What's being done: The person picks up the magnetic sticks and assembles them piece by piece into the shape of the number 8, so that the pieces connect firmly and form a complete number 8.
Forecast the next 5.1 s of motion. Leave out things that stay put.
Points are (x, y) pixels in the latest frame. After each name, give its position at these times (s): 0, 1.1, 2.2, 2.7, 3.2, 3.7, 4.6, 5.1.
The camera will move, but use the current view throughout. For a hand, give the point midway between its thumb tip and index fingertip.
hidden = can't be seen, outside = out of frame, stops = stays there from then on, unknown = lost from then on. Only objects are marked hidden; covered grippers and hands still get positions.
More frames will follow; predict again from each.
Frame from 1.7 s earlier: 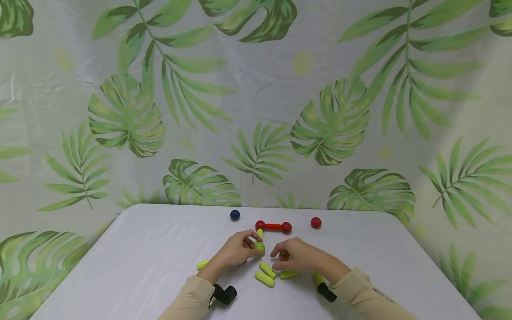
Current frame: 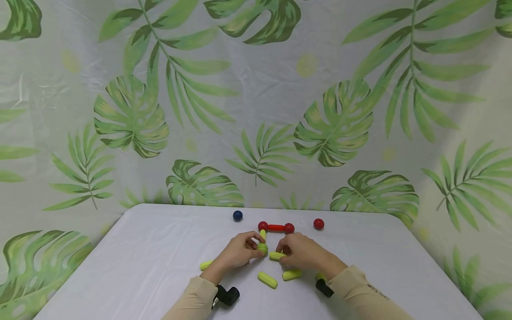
dark blue magnetic ball: (337, 267) (337, 267) (337, 267) (337, 267) (337, 267) (337, 268) (327, 257) (314, 254)
right hand: (282, 258) (281, 252) (302, 241) (325, 253) (337, 265) (339, 267) (329, 257) (316, 255)

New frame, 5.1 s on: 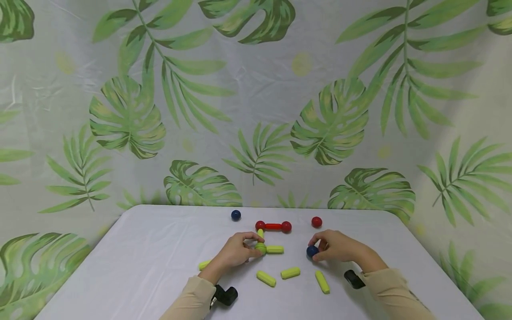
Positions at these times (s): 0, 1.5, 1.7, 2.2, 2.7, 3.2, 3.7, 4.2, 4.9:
dark blue magnetic ball: (312, 252) (291, 250) stops
left hand: (267, 247) (267, 247) (266, 247) (266, 247) (264, 241) (264, 230) stops
right hand: (314, 253) (292, 251) (291, 250) (291, 250) (293, 248) (297, 257) (295, 272) (292, 274) (289, 273)

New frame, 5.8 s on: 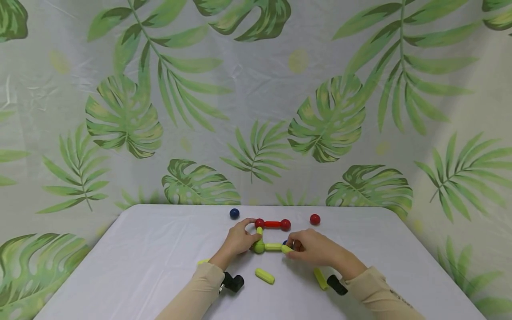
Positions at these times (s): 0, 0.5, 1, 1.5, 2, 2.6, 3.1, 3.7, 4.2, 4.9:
yellow-green magnetic stick: (290, 252) (295, 237) (293, 232) (289, 232) (287, 233) stops
left hand: (263, 228) (263, 227) (263, 227) (263, 228) (263, 228) (263, 228) (263, 228) (263, 227) (263, 226) (252, 229)
right hand: (290, 252) (296, 237) (295, 231) (293, 231) (291, 232) (290, 234) (290, 233) (289, 232) (290, 231) (286, 228)

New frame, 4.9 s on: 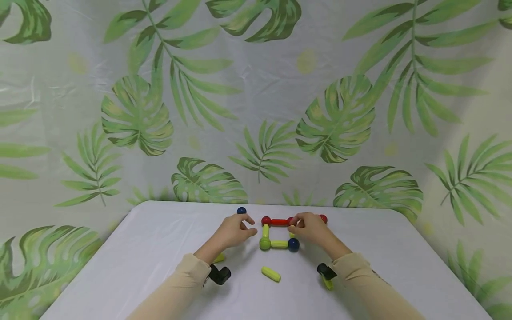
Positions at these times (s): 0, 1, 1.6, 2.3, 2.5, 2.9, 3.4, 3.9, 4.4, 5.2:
yellow-green magnetic stick: (218, 259) (218, 259) (215, 259) (217, 259) (218, 259) (221, 258) (232, 256) (246, 255) (259, 255) (265, 254)
left hand: (259, 228) (222, 253) (220, 258) (222, 259) (223, 259) (225, 258) (237, 255) (251, 253) (264, 253) (269, 252)
right hand: (292, 228) (270, 241) stops

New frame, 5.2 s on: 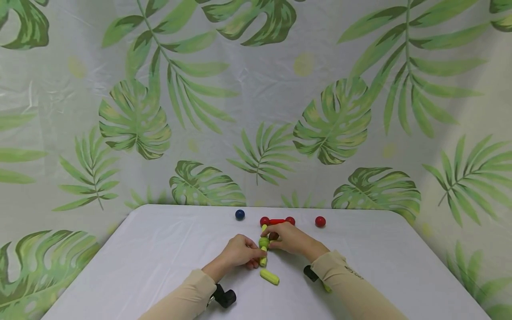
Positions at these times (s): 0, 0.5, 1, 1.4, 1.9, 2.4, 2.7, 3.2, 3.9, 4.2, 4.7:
yellow-green magnetic stick: (270, 276) (270, 276) (270, 276) (270, 276) (270, 276) (269, 277) (269, 278) (272, 285) stops
left hand: (267, 254) (268, 255) (268, 255) (268, 255) (268, 256) (265, 265) (266, 271) (271, 281) (253, 241) (245, 216) (247, 210)

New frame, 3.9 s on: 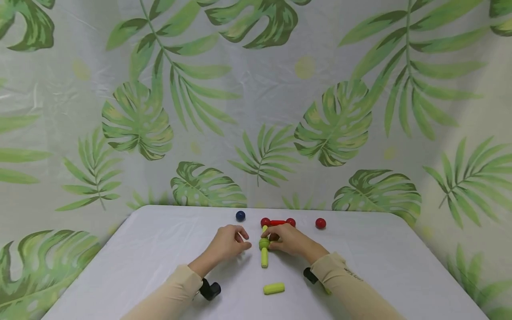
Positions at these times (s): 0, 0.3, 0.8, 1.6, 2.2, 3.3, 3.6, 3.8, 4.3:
dark blue magnetic ball: (240, 216) (240, 216) (240, 215) (239, 218) (243, 237) (262, 271) stops
left hand: (254, 242) (246, 217) (248, 211) (248, 218) (249, 236) (266, 269) stops

